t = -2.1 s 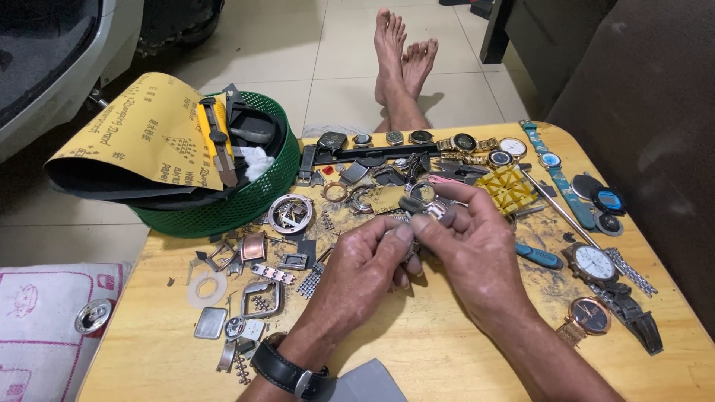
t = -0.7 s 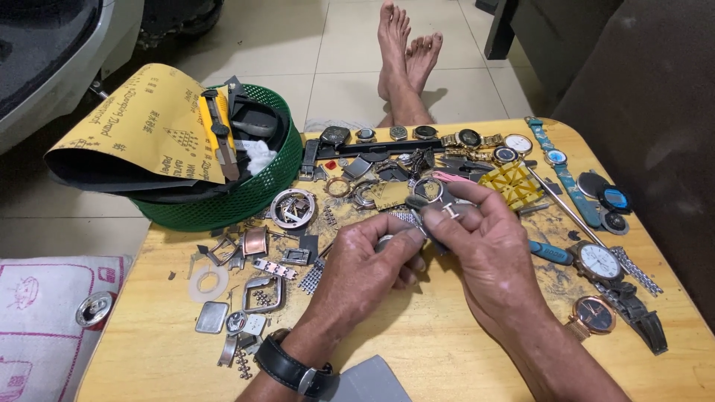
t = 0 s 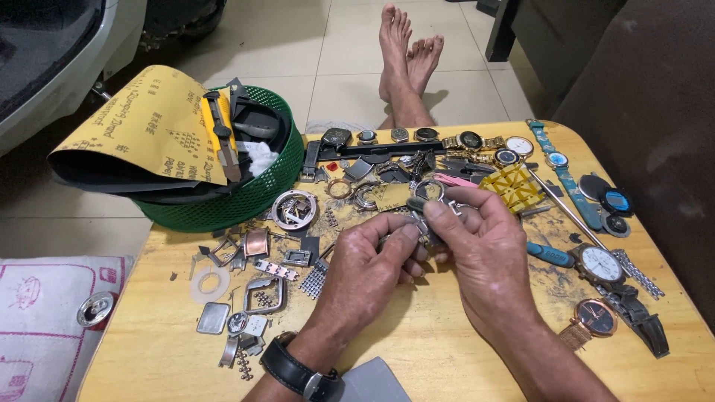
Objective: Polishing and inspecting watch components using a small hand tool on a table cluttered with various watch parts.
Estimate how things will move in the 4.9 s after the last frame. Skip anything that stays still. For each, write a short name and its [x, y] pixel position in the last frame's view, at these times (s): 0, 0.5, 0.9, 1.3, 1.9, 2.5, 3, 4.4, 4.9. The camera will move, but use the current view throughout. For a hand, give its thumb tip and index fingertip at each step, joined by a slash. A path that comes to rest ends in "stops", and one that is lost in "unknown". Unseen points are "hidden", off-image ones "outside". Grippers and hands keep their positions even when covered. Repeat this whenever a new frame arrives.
silver metal-link wristwatch: [425, 228] [425, 229] [421, 228] [427, 233] [415, 229] [419, 236] [421, 235] [426, 241] [427, 242]
left hand: [413, 236]/[424, 237] [417, 240]/[430, 247] [417, 240]/[428, 250] [419, 244]/[436, 250] [407, 244]/[409, 217] [411, 248]/[413, 216] [412, 249]/[412, 215] [425, 263]/[427, 254] [417, 255]/[426, 254]
right hand: [434, 214]/[449, 190] [442, 210]/[455, 190] [423, 224]/[445, 182] [440, 215]/[458, 185] [427, 228]/[450, 184] [432, 222]/[450, 187] [439, 219]/[455, 191] [441, 221]/[468, 186] [451, 214]/[464, 194]

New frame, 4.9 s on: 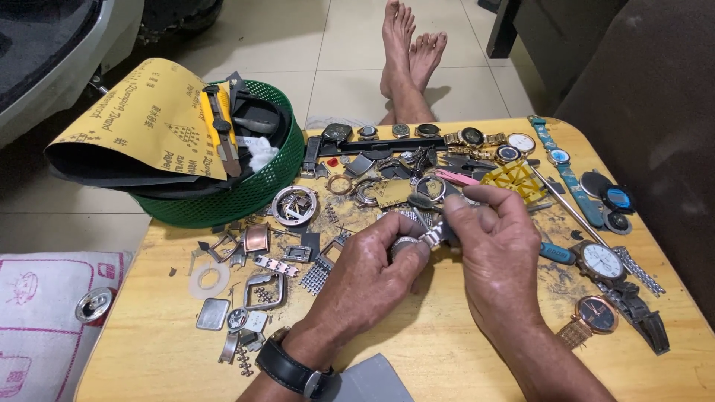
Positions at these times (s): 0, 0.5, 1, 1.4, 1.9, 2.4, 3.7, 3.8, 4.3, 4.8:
small dark gray sandpaper piece: [450, 230] [457, 228] [434, 241] [444, 236] [443, 226] [448, 243] [443, 232] [440, 230] [451, 225] [447, 231]
left hand: [420, 251]/[429, 250] [424, 253]/[431, 252] [420, 247]/[430, 245] [419, 243]/[432, 244] [419, 245]/[435, 242] [414, 237]/[432, 224] [419, 244]/[421, 213] [418, 245]/[420, 215] [420, 246]/[419, 213] [432, 255]/[433, 257]
right hand: [454, 209]/[468, 189] [459, 210]/[473, 188] [434, 227]/[457, 188] [443, 225]/[463, 185] [445, 211]/[461, 202] [442, 225]/[448, 176] [447, 219]/[471, 179] [445, 219]/[463, 180] [458, 215]/[475, 183] [452, 220]/[471, 185]

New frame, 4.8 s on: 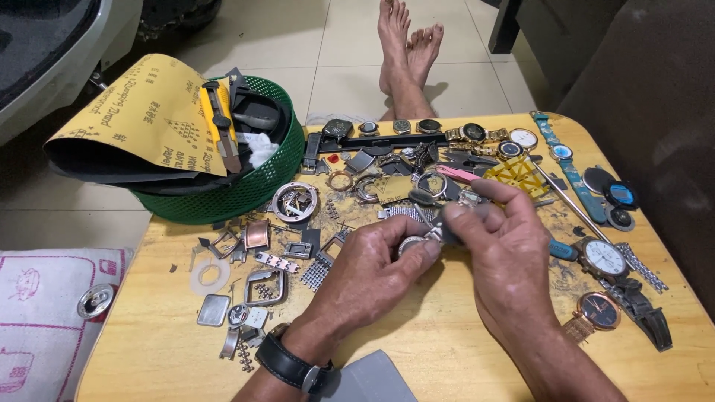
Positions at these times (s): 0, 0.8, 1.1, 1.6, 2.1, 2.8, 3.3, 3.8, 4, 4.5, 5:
small dark gray sandpaper piece: [449, 229] [441, 230] [443, 228] [434, 237] [436, 239] [446, 224] [448, 223] [461, 223] [459, 227] [455, 226] [446, 233]
left hand: [433, 252]/[435, 254] [430, 262]/[439, 246] [430, 260]/[439, 249] [428, 258]/[436, 238] [420, 255]/[419, 212] [426, 256]/[429, 217] [426, 259]/[433, 220] [432, 268]/[438, 240] [437, 258]/[435, 249] [434, 246]/[432, 257] [441, 254]/[434, 270]
right hand: [454, 217]/[473, 182] [444, 221]/[453, 183] [446, 220]/[457, 189] [439, 224]/[437, 208] [437, 227]/[447, 184] [454, 212]/[468, 190] [460, 211]/[476, 188] [473, 206]/[490, 185] [467, 213]/[489, 181] [465, 210]/[480, 190] [451, 223]/[458, 195]

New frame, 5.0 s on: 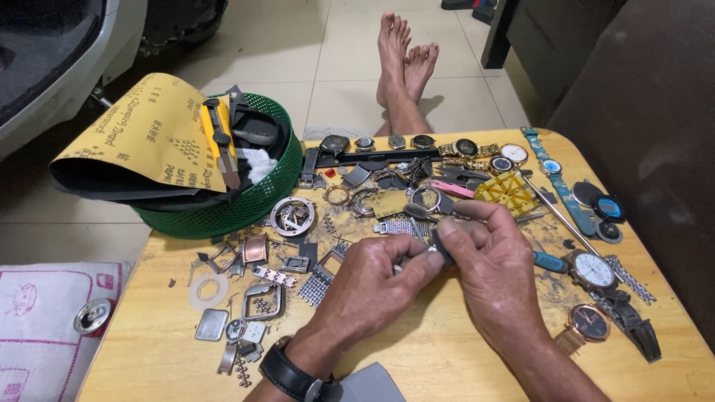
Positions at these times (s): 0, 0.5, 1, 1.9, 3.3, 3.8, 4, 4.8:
small dark gray sandpaper piece: [441, 243] [429, 241] [438, 248] [433, 252] [442, 251] [435, 257] [438, 250] [436, 256]
left hand: [437, 265]/[430, 281] [429, 262]/[430, 272] [422, 254]/[434, 263] [423, 253]/[430, 266] stops
right hand: [446, 234]/[453, 206] [437, 236]/[437, 217] [442, 238]/[448, 210] [436, 243]/[449, 205] [445, 238]/[462, 206] [439, 248]/[455, 206] [443, 237]/[456, 206] [440, 247]/[455, 204]

